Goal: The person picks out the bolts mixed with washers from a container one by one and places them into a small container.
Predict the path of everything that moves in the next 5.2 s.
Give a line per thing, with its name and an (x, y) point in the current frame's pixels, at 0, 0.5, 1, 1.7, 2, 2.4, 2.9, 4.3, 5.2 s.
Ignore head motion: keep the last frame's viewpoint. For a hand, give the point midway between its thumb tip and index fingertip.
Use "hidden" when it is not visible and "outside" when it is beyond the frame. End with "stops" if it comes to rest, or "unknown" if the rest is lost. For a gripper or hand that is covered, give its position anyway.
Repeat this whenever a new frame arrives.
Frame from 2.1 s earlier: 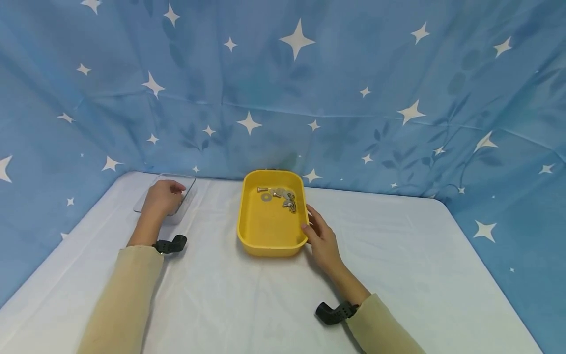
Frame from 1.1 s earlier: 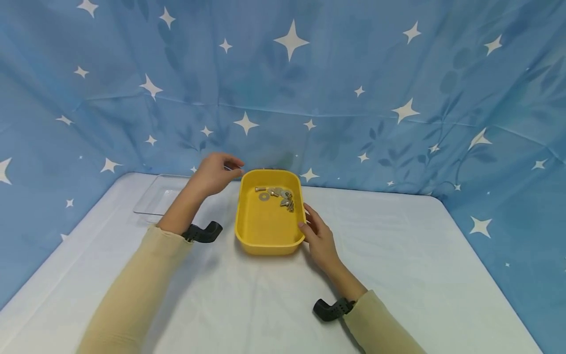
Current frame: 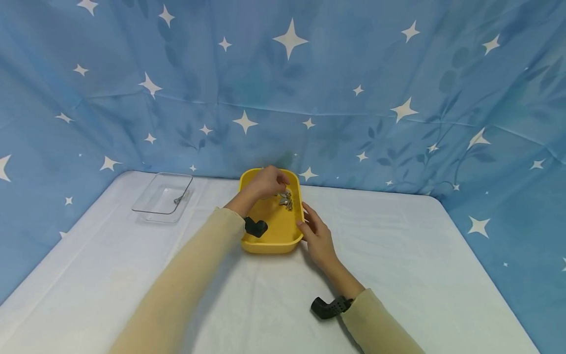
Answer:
short silver bolt: (282, 203) (282, 203) (282, 203) (285, 202) (286, 201) (287, 200) (287, 195) (250, 181) (216, 182)
left hand: (290, 187) (289, 193) (289, 199) (289, 202) (291, 202) (291, 201) (289, 197) (254, 183) (221, 182)

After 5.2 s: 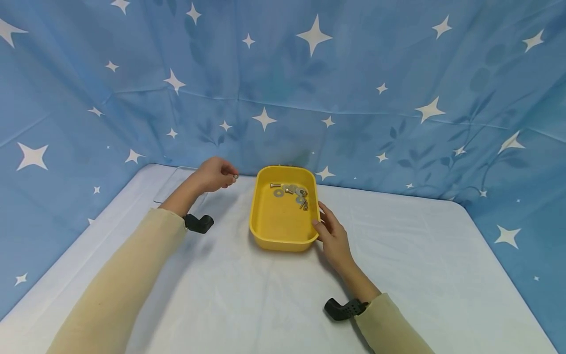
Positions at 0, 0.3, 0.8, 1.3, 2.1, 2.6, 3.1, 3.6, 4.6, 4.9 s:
short silver bolt: (234, 178) (221, 177) (205, 178) (195, 183) (193, 190) stops
left hand: (239, 178) (227, 177) (210, 178) (199, 184) (195, 191) (197, 192) (197, 192) (207, 170) (268, 171) (287, 175)

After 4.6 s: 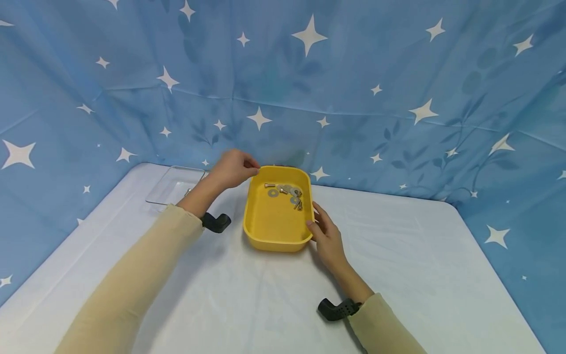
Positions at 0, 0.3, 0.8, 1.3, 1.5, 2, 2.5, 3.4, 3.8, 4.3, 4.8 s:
short silver bolt: (299, 204) (299, 204) (299, 204) (299, 204) (299, 204) (299, 204) (302, 202) (303, 191) (298, 188) (285, 186) (245, 181)
left hand: (262, 171) (282, 175) (301, 188) (300, 200) (301, 202) (303, 205) (301, 206) (308, 196) (303, 190) (289, 185) (252, 177)

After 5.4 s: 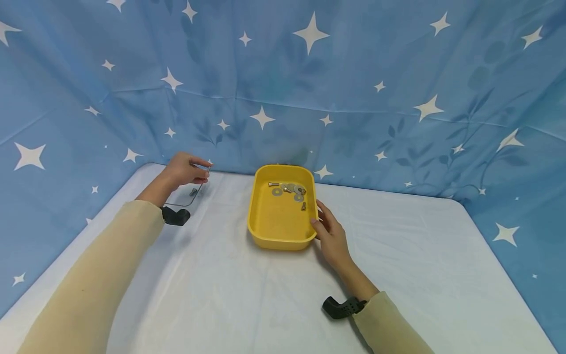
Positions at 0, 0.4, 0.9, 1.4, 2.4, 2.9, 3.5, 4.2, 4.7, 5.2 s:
short silver bolt: (207, 174) (196, 179) (193, 184) (193, 188) (185, 191) (179, 194) stops
left hand: (213, 170) (201, 177) (198, 183) (199, 186) (199, 181) (216, 168) (259, 174) (302, 190) (307, 195) (308, 200)

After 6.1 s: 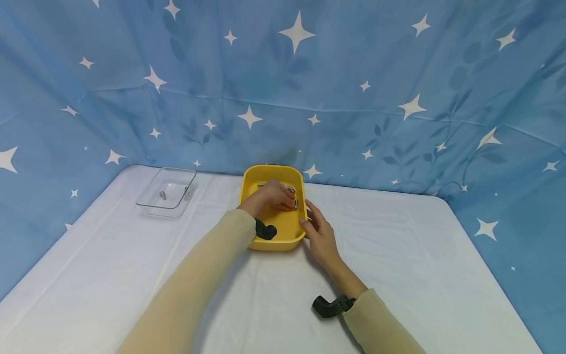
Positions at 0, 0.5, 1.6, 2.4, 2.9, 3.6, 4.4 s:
short silver bolt: (294, 206) (295, 210) (296, 209) (297, 202) (291, 198) (273, 197) (235, 185)
left hand: (299, 201) (300, 204) (300, 210) (302, 207) (296, 197) (281, 190) (242, 179)

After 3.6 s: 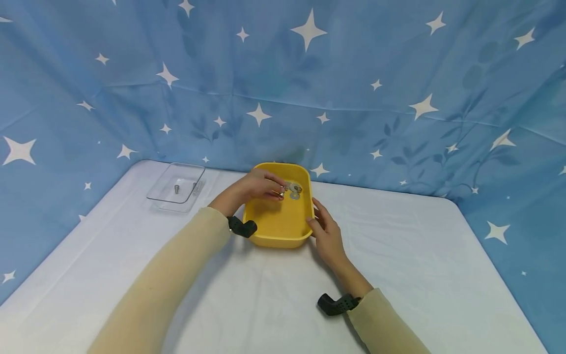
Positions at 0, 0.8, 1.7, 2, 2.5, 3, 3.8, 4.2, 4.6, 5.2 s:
short silver bolt: (281, 195) (244, 182) (203, 175) (197, 174) (193, 179) (193, 184) (194, 186) hidden hidden hidden
left hand: (288, 188) (250, 176) (207, 167) (201, 167) (196, 171) (195, 178) (196, 181) (196, 176) (206, 166) (245, 164)

